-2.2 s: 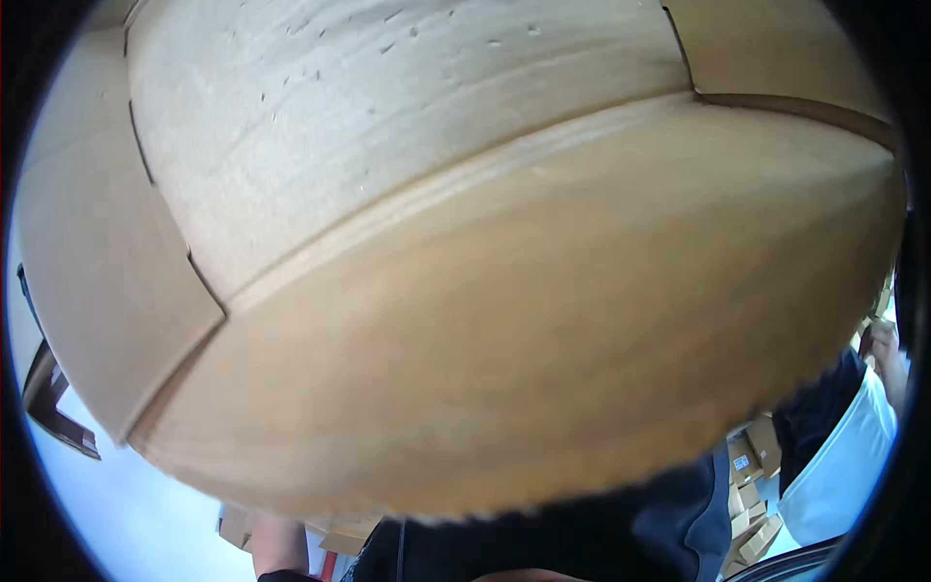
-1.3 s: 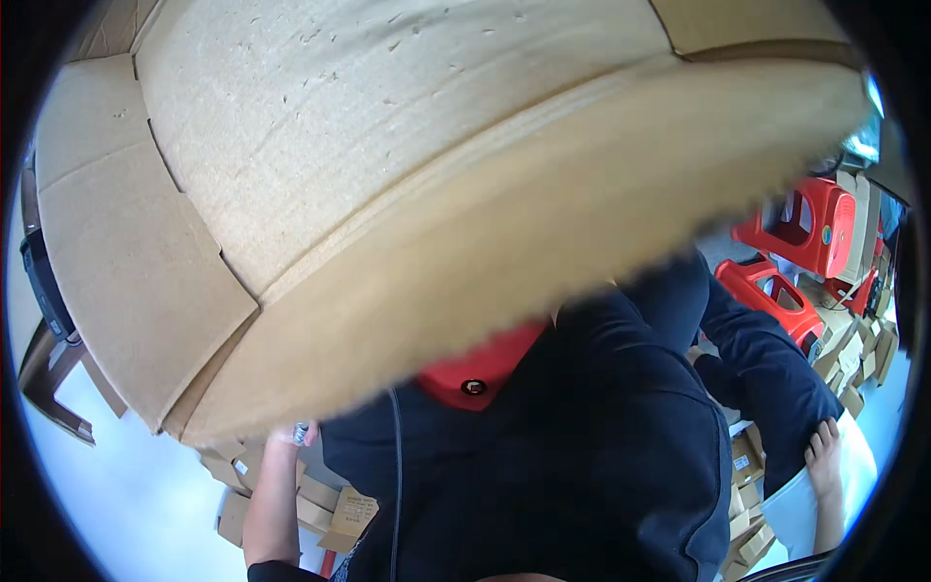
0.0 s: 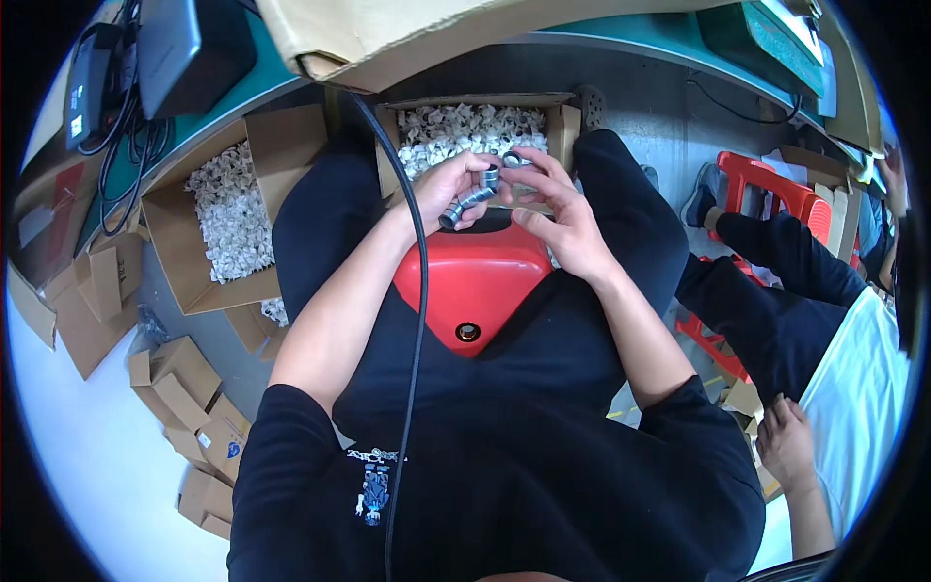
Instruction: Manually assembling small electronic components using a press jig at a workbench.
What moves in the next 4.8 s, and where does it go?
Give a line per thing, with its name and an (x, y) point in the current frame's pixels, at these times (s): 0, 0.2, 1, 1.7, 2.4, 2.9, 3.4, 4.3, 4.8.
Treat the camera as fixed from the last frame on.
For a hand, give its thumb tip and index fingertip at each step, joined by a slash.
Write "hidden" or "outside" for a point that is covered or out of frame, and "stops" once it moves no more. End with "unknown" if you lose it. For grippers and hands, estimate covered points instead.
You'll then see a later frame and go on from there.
stack of metal cylindrical sleeves: (468, 201) (471, 197) (464, 195) (479, 220) (470, 230) hidden hidden hidden hidden
left hand: (482, 155)/(504, 180) (492, 154)/(505, 176) (487, 166)/(491, 177) (489, 221)/(480, 229) (476, 242)/(470, 244) (473, 243)/(459, 235) (484, 235)/(485, 229) (470, 237)/(456, 230) (479, 218)/(466, 211)
right hand: (523, 216)/(509, 178) (516, 209)/(505, 176) (488, 181)/(486, 167) (495, 235)/(495, 220) (494, 247)/(493, 239) (487, 259)/(482, 252) (507, 258)/(497, 249) (485, 228)/(483, 225) (491, 192)/(485, 183)

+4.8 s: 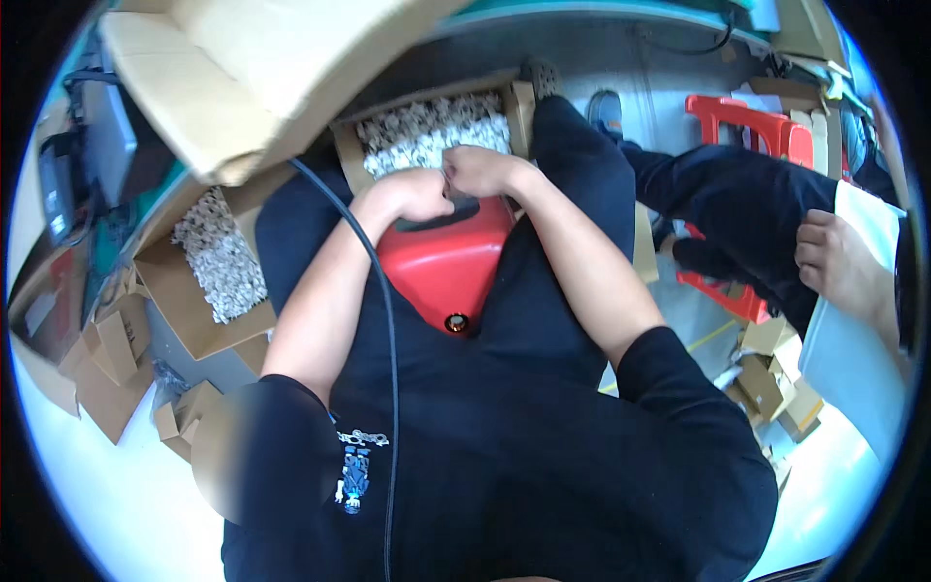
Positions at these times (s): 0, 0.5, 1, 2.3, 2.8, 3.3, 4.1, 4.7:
stack of metal cylindrical sleeves: hidden hidden hidden hidden (274, 279) (312, 273) (381, 186) (276, 244)
small metal sleeve: hidden hidden hidden hidden hidden hidden (894, 258) outside
left hand: (445, 210)/(433, 206) (444, 234)/(435, 240) (452, 247)/(440, 256) (419, 200)/(413, 205) (273, 221)/(281, 241) (323, 240)/(328, 257) (381, 141)/(400, 155) (269, 201)/(294, 204)

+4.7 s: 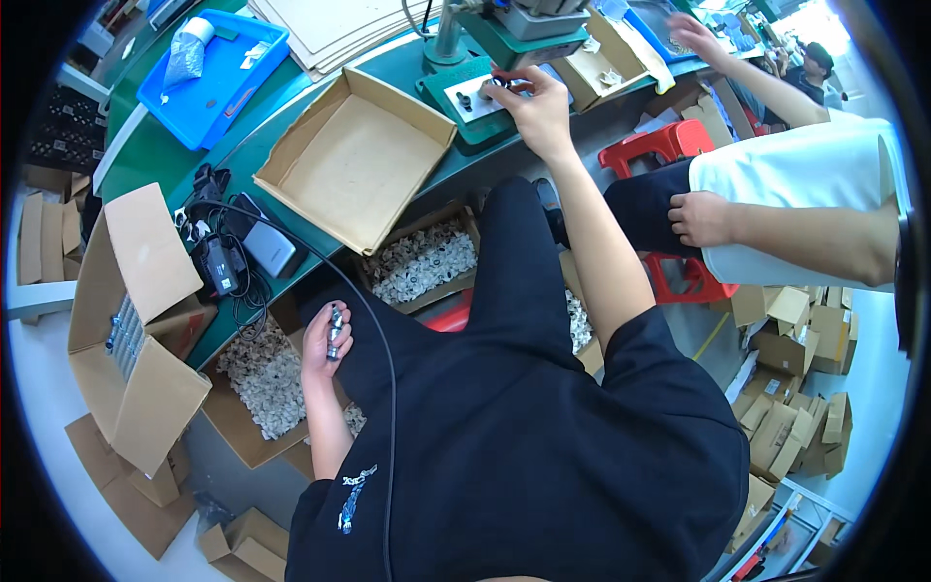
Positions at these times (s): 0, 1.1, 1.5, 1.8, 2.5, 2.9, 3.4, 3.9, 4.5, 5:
stack of metal cylindrical sleeves: (335, 333) (327, 308) (327, 305) (325, 307) (326, 303) (327, 300) (379, 311) (421, 298) (367, 312) (327, 305)
small metal sleeve: hidden hidden hidden hidden hidden hidden hidden (438, 260) (499, 89) (487, 88)
white plastic impeller: hidden (594, 74) (530, 75) (491, 80) (491, 85) (491, 85) (386, 144) (330, 176) stops
left hand: (327, 306)/(343, 306) (315, 283)/(331, 282) stops
right hand: (490, 90)/(495, 74) (605, 79)/(604, 69) (519, 73)/(527, 58) (503, 93)/(501, 77) (540, 62)/(532, 53) (509, 81)/(508, 70) (433, 125)/(444, 93) (450, 267)/(439, 244) (483, 97)/(496, 88) (570, 34)/(571, 22)

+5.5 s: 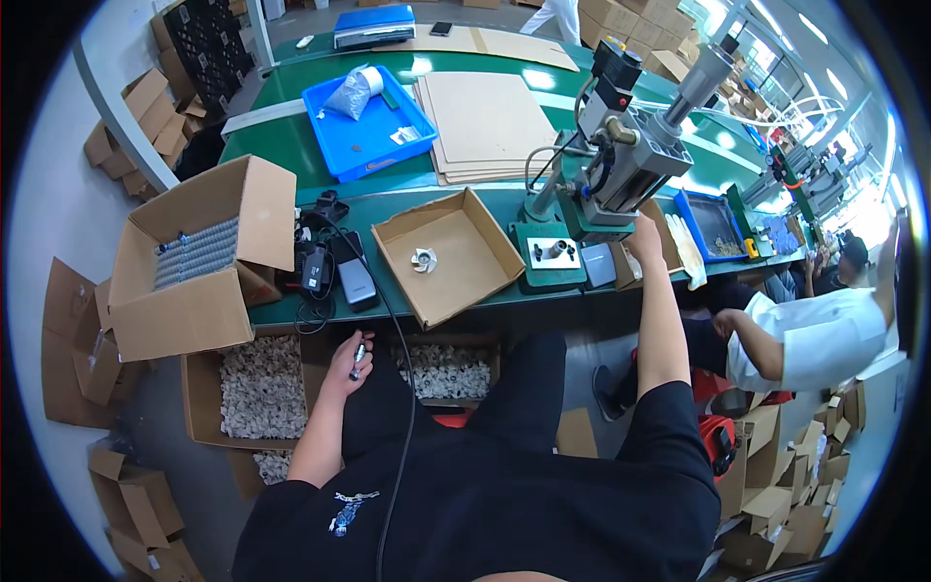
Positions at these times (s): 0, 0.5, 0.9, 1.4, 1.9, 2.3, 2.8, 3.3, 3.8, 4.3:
stack of metal cylindrical sleeves: (356, 361) (355, 362) (360, 359) (358, 356) (357, 358) (358, 357) (366, 349) (374, 367) (431, 393) (404, 372)
small metal sleeve: hidden hidden hidden hidden hidden hidden hidden hidden (472, 377) (562, 273)
white plastic impeller: (641, 219) (651, 219) (566, 235) (568, 247) (567, 248) (563, 247) (563, 247) (515, 259) (462, 241) (462, 241)
left hand: (356, 332)/(370, 336) (352, 334)/(367, 336) (358, 332)/(373, 332) (356, 333)/(370, 330) (357, 335)/(370, 331) (357, 329)/(373, 331) (362, 324)/(378, 331) (372, 335)/(389, 347) (445, 366)/(451, 384) (417, 344)/(427, 364)
right hand: (623, 231)/(628, 219) (636, 224)/(636, 218) (567, 241)/(571, 236) (569, 254)/(572, 239) (566, 254)/(569, 240) (588, 251)/(585, 246) (570, 255)/(574, 246) (514, 266)/(533, 247) (453, 388)/(448, 370) (544, 288)/(553, 275)

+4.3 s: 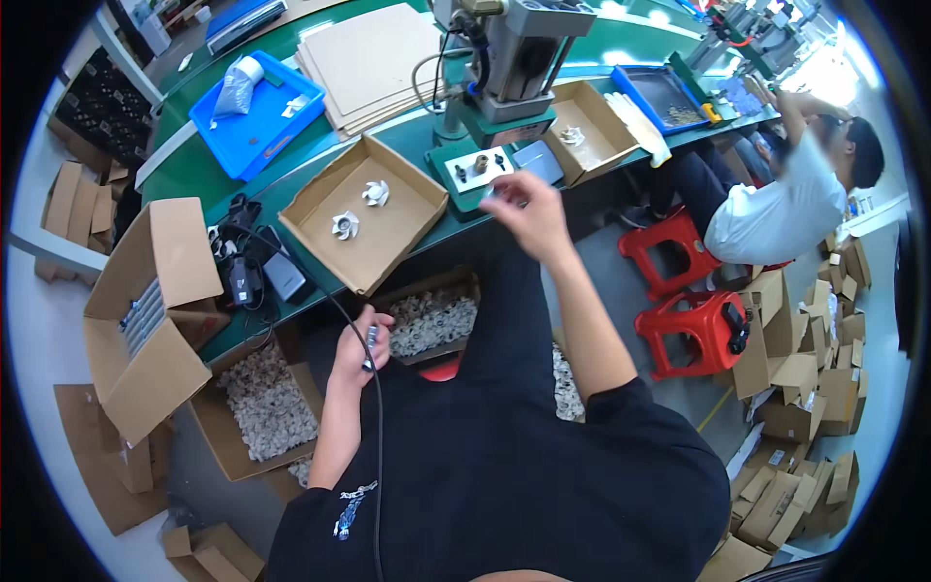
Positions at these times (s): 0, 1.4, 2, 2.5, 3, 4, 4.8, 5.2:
stack of metal cylindrical sleeves: (370, 348) (308, 350) (312, 359) (312, 368) (317, 364) (362, 369) (367, 362) (311, 385)
small metal sleeve: (489, 191) (477, 163) (477, 163) (477, 163) hidden hidden hidden hidden
white plastic impeller: (573, 137) (568, 127) (488, 155) (484, 160) (338, 224) stops
left hand: (372, 315)/(389, 331) (303, 326)/(316, 331) (299, 331)/(311, 341) (297, 341)/(310, 352) (304, 334)/(317, 345) (348, 331)/(378, 335) (360, 329)/(379, 337) (301, 353)/(311, 361)
right hand: (476, 214)/(482, 195) (569, 128)/(576, 116) (487, 155)/(483, 138) (489, 163)/(478, 148) (506, 131)/(500, 120) (407, 260)/(407, 245) (481, 178)/(489, 163) (474, 165)/(482, 153)

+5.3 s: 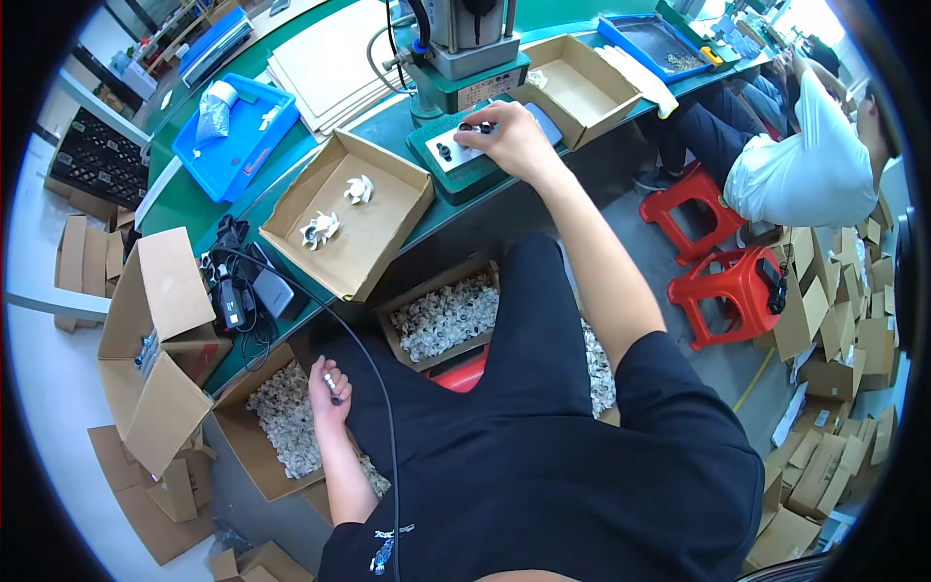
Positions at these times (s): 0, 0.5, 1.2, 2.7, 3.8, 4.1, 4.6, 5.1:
stack of metal cylindrical sleeves: (330, 387) (339, 376) (339, 373) (327, 371) (324, 381) (338, 364) (464, 340) (417, 369)
small metal sleeve: hidden hidden hidden hidden hidden hidden (482, 322) (485, 133)
white plastic impeller: (535, 79) (536, 72) (470, 117) (306, 241) stops
left hand: (319, 358)/(330, 365) (331, 344)/(340, 352) (328, 343)/(337, 352) (315, 340)/(325, 346) (315, 353)/(324, 358) (330, 335)/(345, 341) (444, 297)/(464, 286) (422, 323)/(443, 325)
right hand: (464, 136)/(473, 123) (537, 78)/(542, 71) (476, 128)/(479, 109) (462, 114)/(463, 99) (568, 132)/(570, 115) (575, 138)/(574, 124) (469, 342)/(460, 324) (485, 145)/(492, 129)

